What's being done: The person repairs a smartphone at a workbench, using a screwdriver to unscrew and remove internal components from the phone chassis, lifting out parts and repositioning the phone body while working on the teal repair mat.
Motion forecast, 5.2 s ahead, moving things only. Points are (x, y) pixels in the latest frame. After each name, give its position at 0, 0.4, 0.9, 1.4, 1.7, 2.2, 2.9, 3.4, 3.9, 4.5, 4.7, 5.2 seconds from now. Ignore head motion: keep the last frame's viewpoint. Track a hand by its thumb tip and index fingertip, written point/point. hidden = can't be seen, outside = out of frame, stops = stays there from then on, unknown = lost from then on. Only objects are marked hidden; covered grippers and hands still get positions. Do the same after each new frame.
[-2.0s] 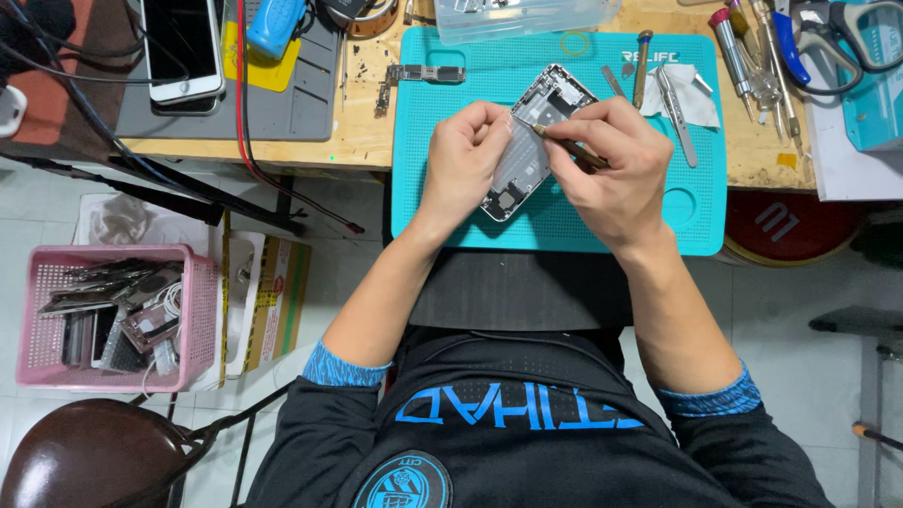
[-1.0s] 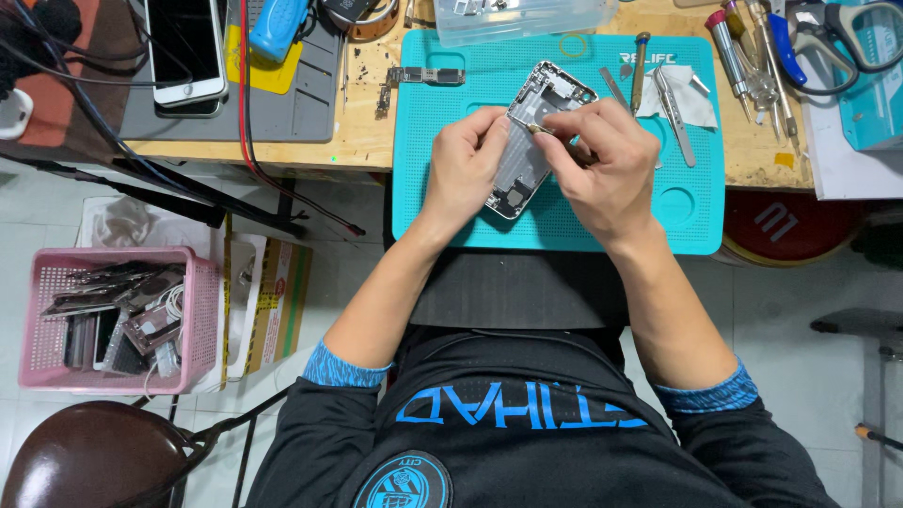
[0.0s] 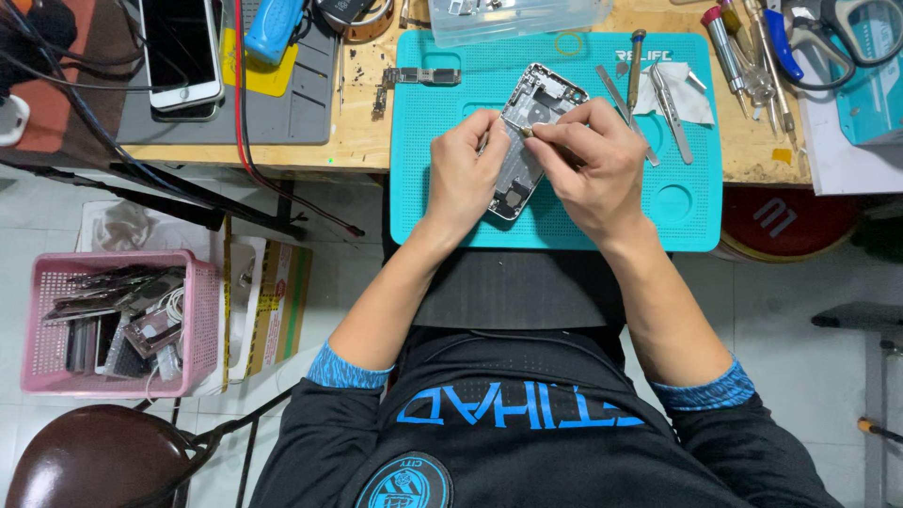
silver phone chassis: (529, 141) (528, 141) (524, 140) (521, 142) (522, 142) (521, 141) (486, 128) (440, 132) (459, 148) stops
brass-handled precision screwdriver: (553, 141) (552, 141) (551, 143) (551, 140) (551, 140) (550, 142) (562, 105) (502, 115) (509, 136) (505, 134) (506, 134) (521, 119)
left hand: (503, 120)/(508, 124) (502, 120)/(507, 124) (499, 120)/(504, 122) (496, 120)/(501, 123) (495, 122)/(500, 124) (494, 120)/(504, 123) (476, 101)/(478, 93) (436, 113)/(450, 106) (455, 132)/(464, 128) (451, 132)/(453, 132) (451, 132)/(452, 133) (471, 176)/(456, 126)
right hand: (531, 140)/(540, 126) (530, 138)/(541, 124) (526, 140)/(537, 126) (526, 128)/(536, 122) (525, 131)/(537, 122) (522, 140)/(534, 125) (539, 104)/(544, 90) (482, 112)/(484, 100) (492, 131)/(492, 122) (489, 129)/(489, 118) (488, 128)/(488, 118) (505, 115)/(505, 103)

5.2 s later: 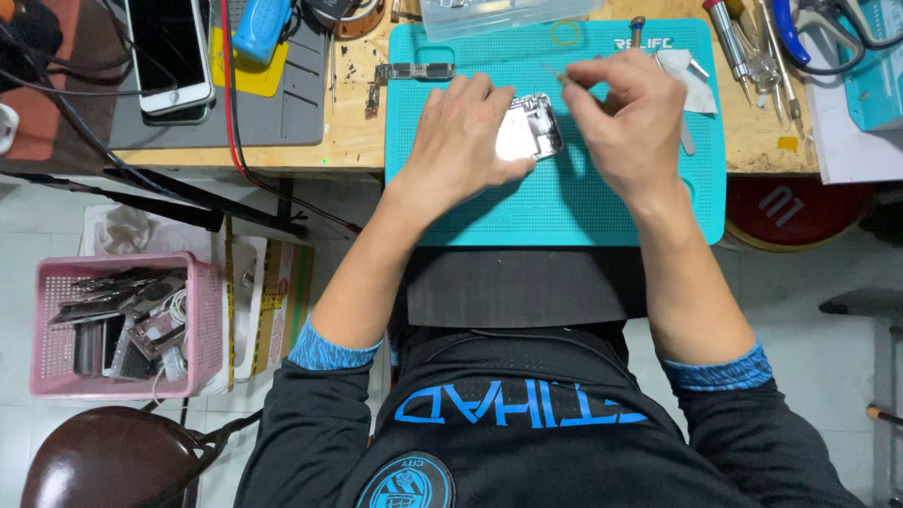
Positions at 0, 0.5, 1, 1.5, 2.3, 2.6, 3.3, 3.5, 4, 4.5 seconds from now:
silver phone chassis: (508, 133) (452, 135) (428, 124) (456, 129) (466, 135) (461, 128) stops
brass-handled precision screwdriver: (593, 92) (635, 83) (582, 107) (585, 102) (583, 114) (579, 119) (573, 124) (573, 123) (564, 126) (566, 116)
left hand: (524, 164)/(508, 103) (448, 115)/(446, 95) (417, 104)/(403, 54) (451, 109)/(432, 58) (494, 124)/(484, 96) (513, 120)/(506, 104) (507, 114)/(500, 109) (506, 116)/(499, 112) (501, 119)/(494, 112) (446, 112)/(429, 88)
right hand: (572, 87)/(573, 72) (618, 75)/(616, 58) (569, 105)/(565, 96) (567, 95)/(568, 92) (571, 106)/(568, 99) (567, 115)/(564, 104) (561, 123)/(559, 112) (559, 124)/(557, 112) (549, 126)/(554, 120) (548, 121)/(551, 104)

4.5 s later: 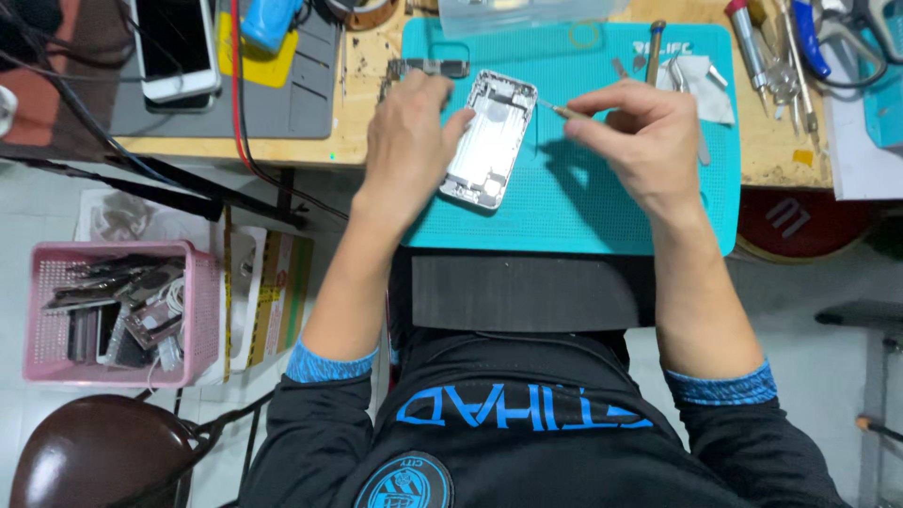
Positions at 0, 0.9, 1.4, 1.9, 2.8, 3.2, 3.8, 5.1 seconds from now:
silver phone chassis: (488, 141) (540, 124) (533, 125) (539, 128) (537, 131) (535, 136) stops
brass-handled precision screwdriver: (590, 121) (595, 95) (580, 95) (586, 104) (586, 107) (586, 111) (594, 114) (590, 118)
left hand: (468, 114)/(451, 90) (514, 85)/(523, 53) (507, 87)/(516, 52) (516, 96)/(525, 58) (515, 101)/(529, 60) (516, 102)/(530, 63) (535, 78)/(546, 68) (538, 85)/(547, 78)
right hand: (572, 126)/(575, 109) (575, 99)/(580, 77) (566, 109)/(575, 86) (570, 108)/(576, 87) (569, 109)/(573, 88) (568, 111)/(570, 90) (564, 102)/(573, 91) (561, 99)/(573, 88)

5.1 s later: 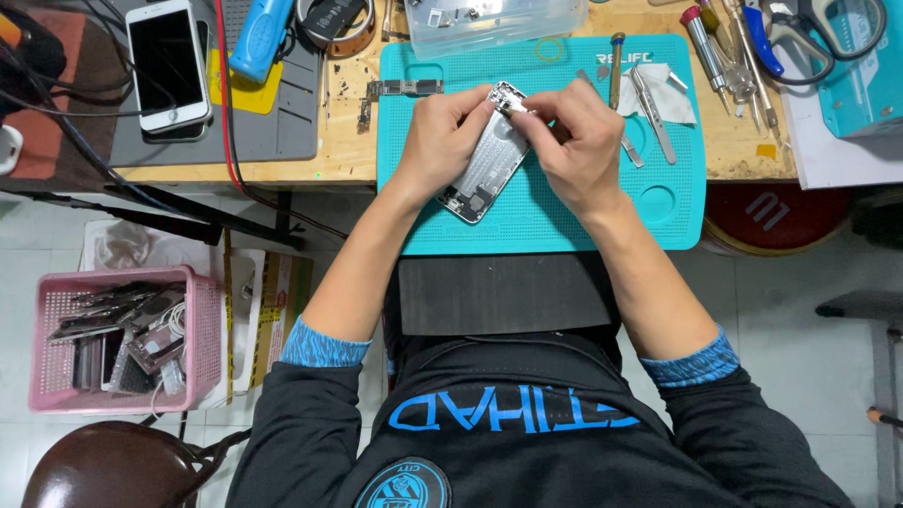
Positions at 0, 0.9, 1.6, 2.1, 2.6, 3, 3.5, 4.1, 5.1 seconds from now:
silver phone chassis: (490, 152) (496, 149) (498, 150) (496, 149) (497, 148) (495, 147) (498, 148) (496, 147) (493, 133)
brass-handled precision screwdriver: (543, 127) (546, 124) (549, 124) (547, 124) (547, 125) (549, 124) (550, 126) (543, 125) (589, 112)
left hand: (493, 101)/(501, 94) (497, 97)/(507, 92) (500, 98)/(512, 89) (499, 97)/(509, 89) (499, 98)/(516, 86) (498, 96)/(516, 85) (497, 99)/(515, 86) (496, 99)/(511, 83) (478, 94)/(491, 70)
right hand: (515, 111)/(524, 101) (523, 113)/(532, 100) (525, 110)/(535, 98) (525, 115)/(537, 99) (522, 118)/(534, 103) (522, 115)/(534, 102) (523, 117)/(532, 108) (518, 122)/(529, 106) (562, 93)/(562, 86)

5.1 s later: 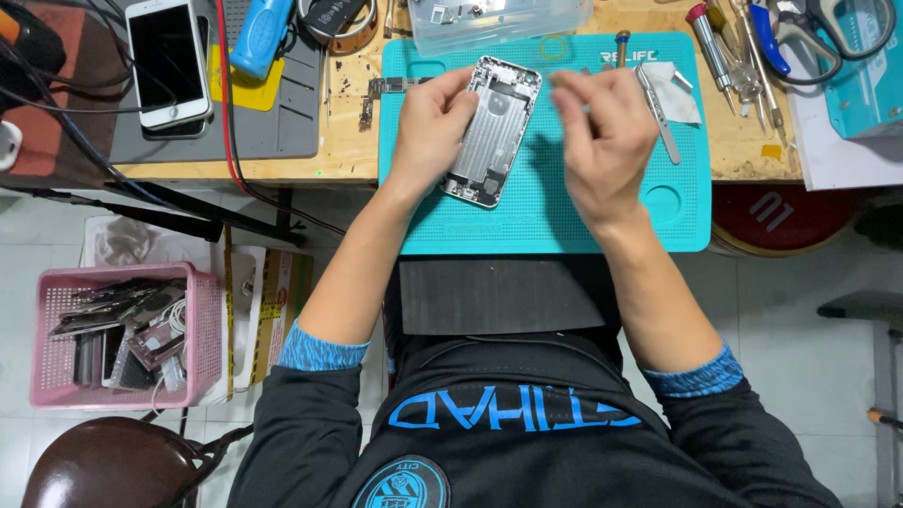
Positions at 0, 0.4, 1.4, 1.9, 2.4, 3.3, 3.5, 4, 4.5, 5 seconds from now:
silver phone chassis: (491, 133) (515, 128) (526, 138) (529, 138) (534, 138) (528, 146) (527, 147) (539, 169) (523, 158) (529, 157)
brass-handled precision screwdriver: (588, 113) (577, 99) (578, 86) (580, 88) (583, 85) (582, 90) (580, 91) (556, 99) (560, 94) (582, 97)
left hand: (476, 93)/(490, 69) (495, 100)/(504, 70) (480, 120)/(502, 109) (488, 127)/(505, 109) (487, 125)/(509, 110) (477, 101)/(505, 107) (478, 96)/(499, 103) (485, 115)/(502, 71) (480, 104)/(504, 71) (506, 130)/(513, 114)
right hand: (561, 92)/(561, 86) (541, 100)/(551, 105) (541, 97)/(544, 101) (542, 96)/(546, 101) (546, 95)/(547, 99) (542, 104)/(543, 104) (539, 105)/(544, 108) (539, 117)/(532, 123) (533, 111)/(532, 118) (539, 114)/(552, 116)

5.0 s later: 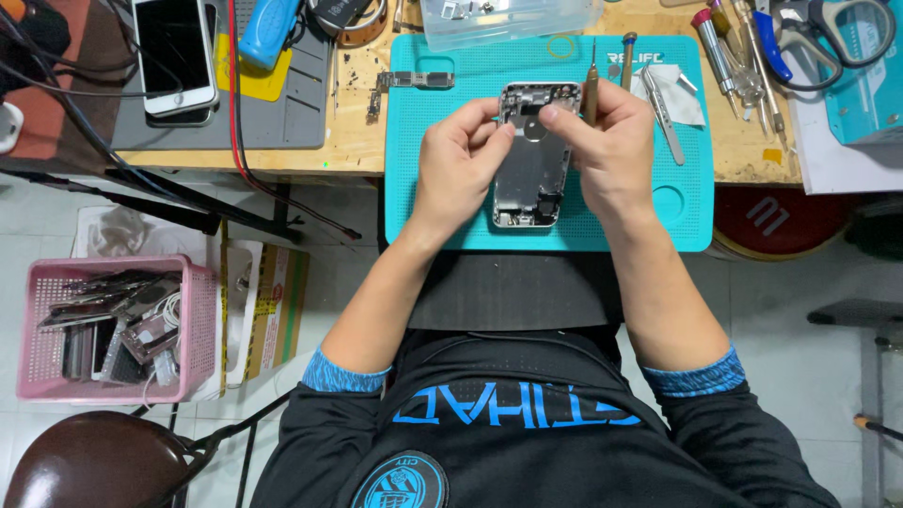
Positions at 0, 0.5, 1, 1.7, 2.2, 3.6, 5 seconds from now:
silver phone chassis: (535, 154) (527, 161) (510, 147) (504, 131) (508, 129) (527, 146) (520, 153)
brass-handled precision screwdriver: (590, 95) (580, 99) (597, 92) (580, 122) (598, 109) (601, 88) (590, 107)
left hand: (513, 126)/(520, 110) (508, 119)/(512, 127) (493, 103)/(487, 114) (480, 96)/(478, 104) (484, 109)/(478, 71) (475, 137)/(477, 103) unknown
right hand: (547, 111)/(559, 114) (536, 121)/(542, 109) (569, 107)/(562, 97) (548, 139)/(548, 134) (564, 119)/(561, 116) (583, 90)/(579, 93) (571, 109)/(569, 106)

